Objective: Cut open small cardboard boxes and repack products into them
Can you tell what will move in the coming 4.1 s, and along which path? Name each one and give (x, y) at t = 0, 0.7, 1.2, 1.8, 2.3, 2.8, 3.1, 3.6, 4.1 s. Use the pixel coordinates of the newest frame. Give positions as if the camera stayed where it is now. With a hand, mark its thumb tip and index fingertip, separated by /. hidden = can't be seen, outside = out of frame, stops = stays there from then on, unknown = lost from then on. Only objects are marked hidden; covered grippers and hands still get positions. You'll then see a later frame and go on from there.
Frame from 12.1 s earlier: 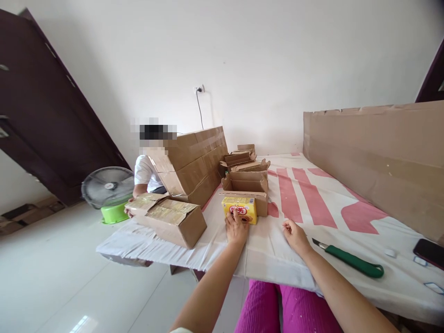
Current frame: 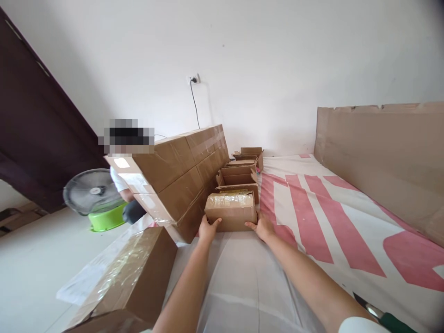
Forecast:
small taped cardboard box: (231, 210) (232, 213) (232, 213) (232, 213) (235, 213) (229, 220) (228, 225) (197, 297) (184, 304)
small taped cardboard box: (128, 282) (128, 282) (148, 276) (266, 317) (291, 328) (290, 332) (287, 330) (319, 325) outside
green utility knife: (388, 320) (388, 320) (388, 320) (388, 320) (388, 320) (388, 320) (388, 320) (388, 320) (406, 325)
left hand: (219, 219)/(212, 214) (191, 257)/(173, 237) (139, 302)/(129, 270) outside/(264, 303) (233, 222)/(235, 200) (227, 228)/(228, 224) (221, 243)/(225, 217) (204, 312)/(181, 287) outside
right hand: (246, 222)/(255, 207) (265, 269)/(266, 246) (278, 322)/(274, 284) (326, 292)/(302, 274) outside/(339, 291) outside/(339, 299) outside/(345, 305) outside/(382, 307) outside/(396, 309)

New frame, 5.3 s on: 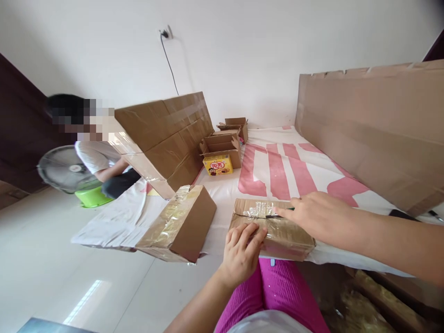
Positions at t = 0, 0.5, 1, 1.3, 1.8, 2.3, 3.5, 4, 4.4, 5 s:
small taped cardboard box: (272, 229) (272, 229) (272, 228) (272, 227) (283, 232) (291, 227) (283, 225) (285, 219) (285, 219) (248, 158)
green utility knife: (286, 214) (289, 213) (314, 215) (333, 207) (338, 238) stops
purple tissue pack: hidden hidden hidden hidden (271, 224) (271, 224) (271, 224) (271, 224) (269, 220) (308, 148)
left hand: (259, 241)/(265, 230) (259, 241)/(266, 230) (253, 243)/(260, 231) (239, 231)/(234, 217) (243, 245)/(248, 239) (247, 266)/(253, 262) (249, 230)/(238, 214) (256, 241)/(248, 222) (254, 243)/(257, 231) (216, 169)/(217, 165)
right hand: (295, 212)/(279, 213) (296, 212)/(275, 211) (329, 209)/(311, 202) (334, 209)/(325, 199) (322, 227)/(315, 208) (302, 243)/(306, 234) (332, 224)/(336, 218) (302, 220)/(293, 210) (288, 226)/(284, 221) (341, 152)/(336, 155)

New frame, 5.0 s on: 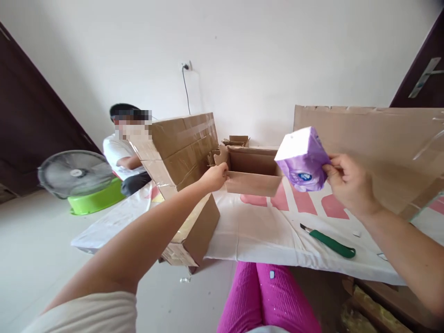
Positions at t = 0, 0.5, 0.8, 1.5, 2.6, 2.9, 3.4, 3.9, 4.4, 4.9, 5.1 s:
small taped cardboard box: (253, 170) (219, 181) stops
purple tissue pack: (302, 160) (295, 218) (281, 223) (279, 222) (254, 210) (241, 207) (223, 199) stops
left hand: (226, 177)/(226, 174) (203, 181)/(202, 178) unknown
right hand: (325, 165)/(323, 168) (302, 212)/(300, 218) (289, 227)/(290, 219) (281, 233)/(291, 217) (260, 212)/(261, 205) (244, 211)/(248, 201) (226, 206)/(233, 192) (242, 195)/(236, 188) (244, 199)/(238, 190) (258, 205)/(252, 197) (303, 217)/(303, 217)

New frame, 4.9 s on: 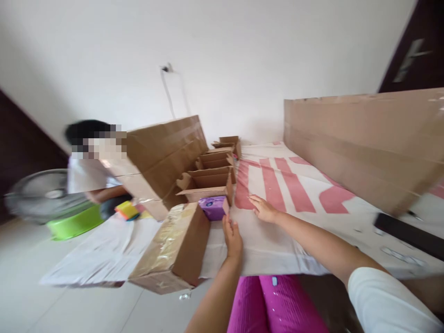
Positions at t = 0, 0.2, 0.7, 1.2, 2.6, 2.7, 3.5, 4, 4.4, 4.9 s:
small taped cardboard box: (173, 247) (173, 247) (173, 247) (173, 247) (277, 241) (277, 241) (276, 246) (276, 246) (278, 245) (275, 237)
green utility knife: (330, 242) (330, 242) (330, 242) (330, 242) (329, 244) (330, 243) (254, 225) (268, 228) (307, 235) (298, 200)
left hand: (233, 222)/(228, 215) (235, 221)/(233, 216) (240, 225)/(239, 223) (247, 261)/(249, 253) (245, 257)/(247, 248) stops
right hand: (254, 209)/(246, 201) (302, 218)/(301, 218) (409, 264)/(392, 253) (396, 275)/(397, 263) (328, 246)/(323, 235) (327, 242)/(321, 233) (259, 227)/(253, 222) (273, 228)/(265, 226) (309, 232)/(302, 233) (307, 206)/(296, 198)

